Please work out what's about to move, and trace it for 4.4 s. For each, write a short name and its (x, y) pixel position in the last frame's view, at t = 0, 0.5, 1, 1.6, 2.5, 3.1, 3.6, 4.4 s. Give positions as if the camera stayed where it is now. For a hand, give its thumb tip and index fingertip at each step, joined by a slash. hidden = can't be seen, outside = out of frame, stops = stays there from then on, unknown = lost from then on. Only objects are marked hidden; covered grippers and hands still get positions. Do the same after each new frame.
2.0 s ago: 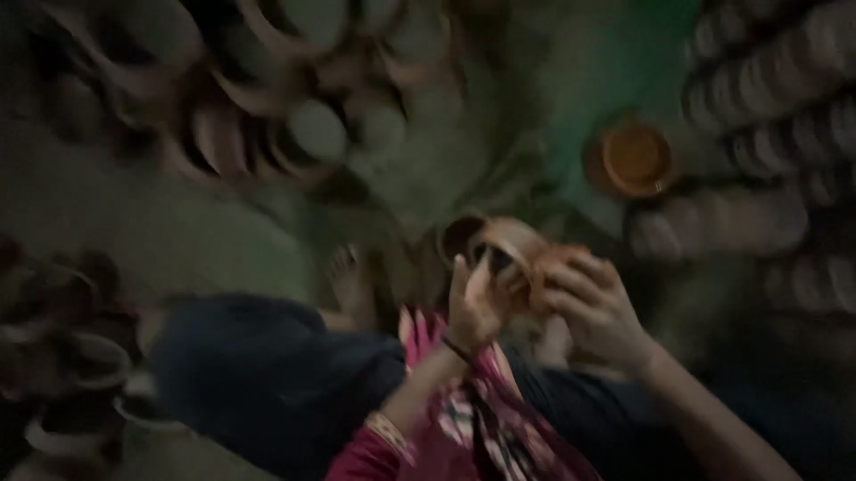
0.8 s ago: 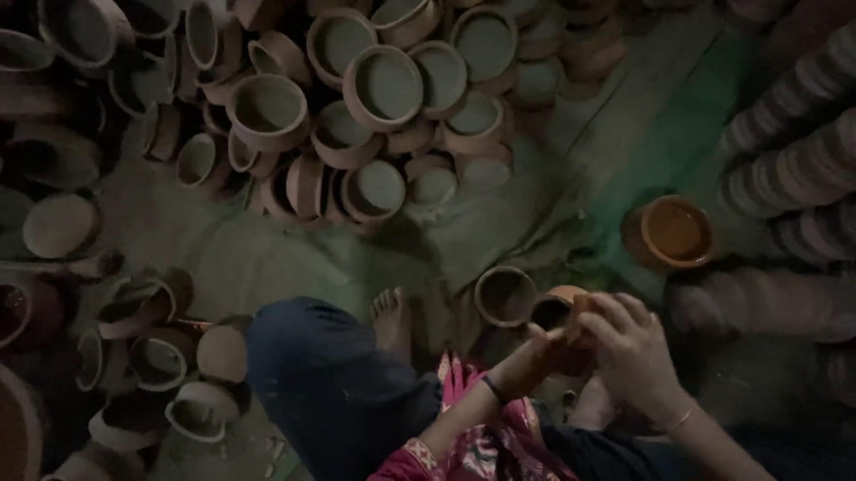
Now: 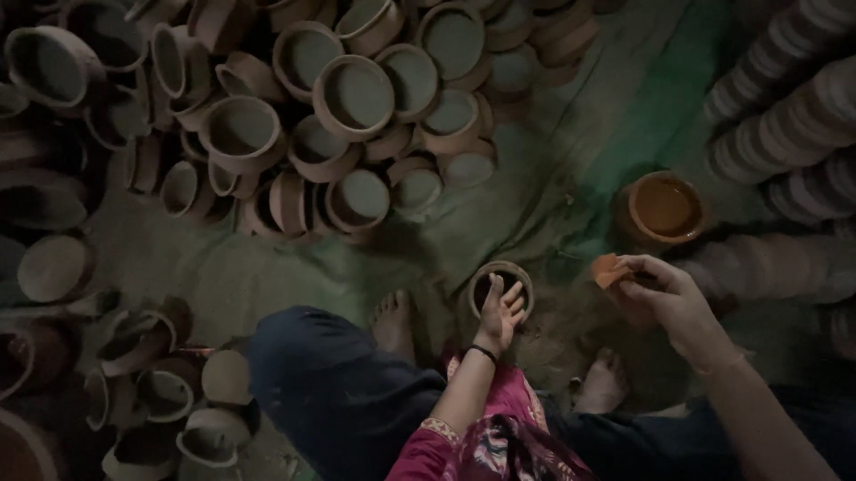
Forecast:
small clay pot: (502, 294) (498, 293) (498, 290) (495, 291) (494, 269) (483, 265) (477, 267) (470, 268)
orange sponge: (621, 283) (621, 280) (620, 272) (646, 262) (490, 298) (489, 244) (502, 283) (540, 223)
left hand: (493, 279)/(498, 273) (515, 284)/(508, 269) (493, 271)/(494, 263) (451, 269)/(447, 268) (420, 259)/(446, 252) (452, 259)/(446, 253) (446, 261)/(443, 253) (412, 263)/(433, 261)
right hand: (627, 283)/(616, 263) (627, 276)/(620, 262) (628, 269)/(621, 256) (697, 255)/(663, 238) (494, 325)/(475, 309) (498, 277)/(477, 262) (499, 309)/(493, 283) (534, 227)/(540, 210)

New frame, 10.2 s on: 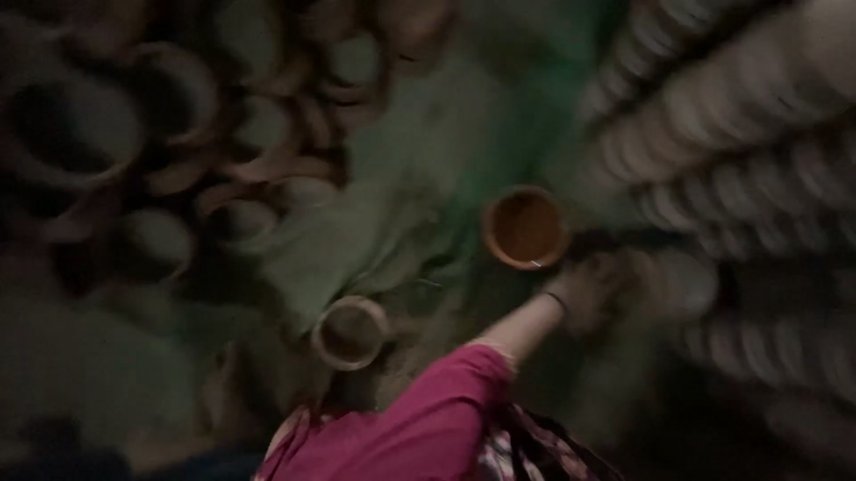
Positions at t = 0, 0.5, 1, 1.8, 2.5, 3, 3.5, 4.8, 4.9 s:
orange sponge: hidden (773, 467) (783, 434) (811, 402) (601, 243) (548, 212) (507, 189) (567, 222) (580, 232)
small clay pot: (602, 283) (578, 245) (566, 254) (541, 297) (475, 385) (459, 344) (454, 341) (440, 365) (450, 366)
left hand: (609, 322)/(640, 278) (584, 281)/(594, 243) (566, 294)/(582, 258) (505, 323)/(514, 316) (480, 403)/(475, 402) (481, 349)/(466, 352) (480, 341)/(465, 347) (465, 372)/(451, 372) (453, 351)/(444, 357)

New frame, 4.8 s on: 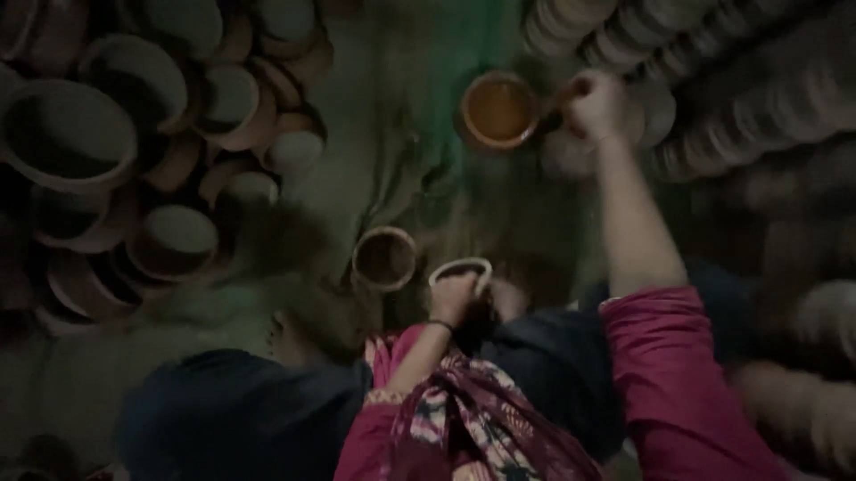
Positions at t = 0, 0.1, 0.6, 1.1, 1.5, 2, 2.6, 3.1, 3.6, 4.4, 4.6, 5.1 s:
orange sponge: (567, 102) (583, 117) (478, 278) (460, 296) (479, 233) (488, 227) (502, 249) (476, 296) (482, 227) (467, 295) (448, 281) (473, 289)
small clay pot: (460, 286) (470, 285) (428, 269) (430, 267) (432, 269) (439, 269) (438, 269) (434, 258) (438, 268) (432, 257) (451, 290) (434, 272)
left hand: (486, 287)/(472, 290) (469, 271)/(463, 277) (370, 273)/(399, 258) (369, 271)/(399, 252) (374, 276)/(404, 258) (353, 286)/(403, 259) (346, 295)/(404, 260) (382, 281)/(411, 259) (381, 270)/(415, 248) (359, 292)/(402, 256) (375, 300)/(431, 262) (385, 290)/(418, 262)
right hand: (574, 99)/(568, 95) (583, 106)/(577, 94) (500, 295)/(488, 256) (472, 327)/(462, 319) (480, 268)/(474, 250) (482, 262)/(478, 233) (495, 241)/(484, 217) (470, 326)/(466, 330) (484, 282)/(471, 257) (459, 325)/(457, 324) (457, 312)/(448, 307) (487, 304)/(476, 286)

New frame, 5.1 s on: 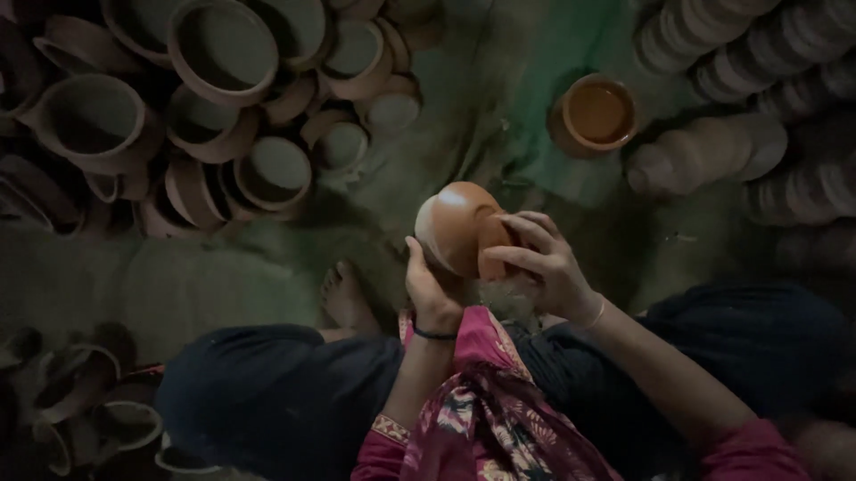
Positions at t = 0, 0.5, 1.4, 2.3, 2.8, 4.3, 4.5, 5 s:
orange sponge: (495, 246) (530, 210) (579, 193) (507, 269) (507, 273) (512, 264) (505, 252) (492, 230)
small clay pot: (459, 230) (480, 232) (454, 240) (478, 263) (487, 265) (491, 256) (491, 244) (473, 245)
left hand: (409, 238)/(445, 218) (429, 237)/(456, 218) (439, 239)/(450, 238) (433, 244)/(474, 231) (437, 237)/(498, 228) (452, 233)/(502, 234) (469, 248)/(506, 229) (447, 249)/(490, 229)
right hand: (506, 263)/(498, 242) (527, 218)/(529, 194) (630, 181)/(598, 157) (520, 302)/(496, 296) (519, 305)/(494, 299) (516, 307)/(493, 295) (527, 277)/(498, 257) (515, 257)/(489, 235)

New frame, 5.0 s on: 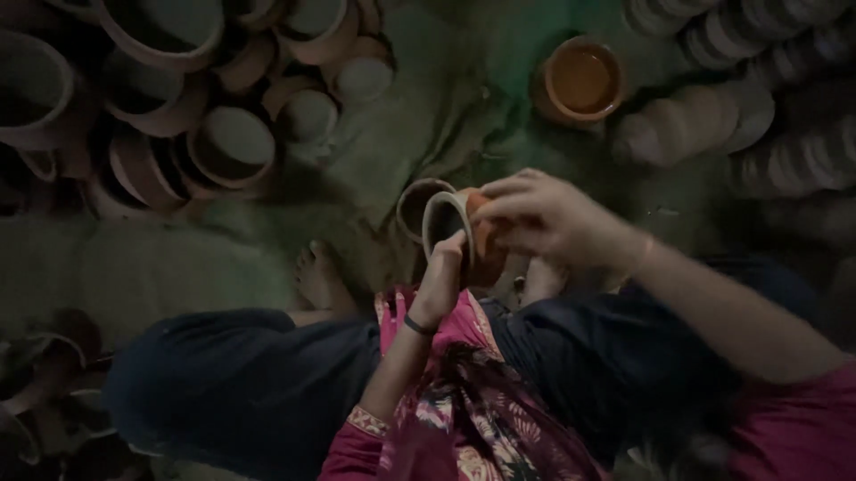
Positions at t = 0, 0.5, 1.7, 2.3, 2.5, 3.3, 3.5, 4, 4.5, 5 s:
orange sponge: (481, 220) (488, 221) (522, 190) (545, 198) (523, 179) (466, 248) (494, 232) (511, 208) (418, 177) (425, 231)
small clay pot: (463, 237) (467, 236) (494, 247) (471, 231) (480, 237) (414, 217) (418, 225) (428, 221) (426, 206) (430, 209)
left hand: (436, 241)/(479, 220) (439, 238)/(484, 232) (421, 237)/(489, 238) (414, 230)/(472, 220) (432, 235)/(473, 220) (381, 207)/(432, 190) (394, 207)/(424, 194) (390, 193)/(405, 192) (351, 213)/(377, 201) (349, 220)/(377, 204)
right hand: (504, 247)/(478, 226) (507, 247)/(485, 231) (524, 192)/(503, 182) (543, 182)/(533, 175) (531, 180)/(518, 161) (480, 262)/(457, 239) (506, 236)/(489, 217) (548, 184)/(524, 169) (415, 184)/(418, 163) (439, 276)/(418, 268)

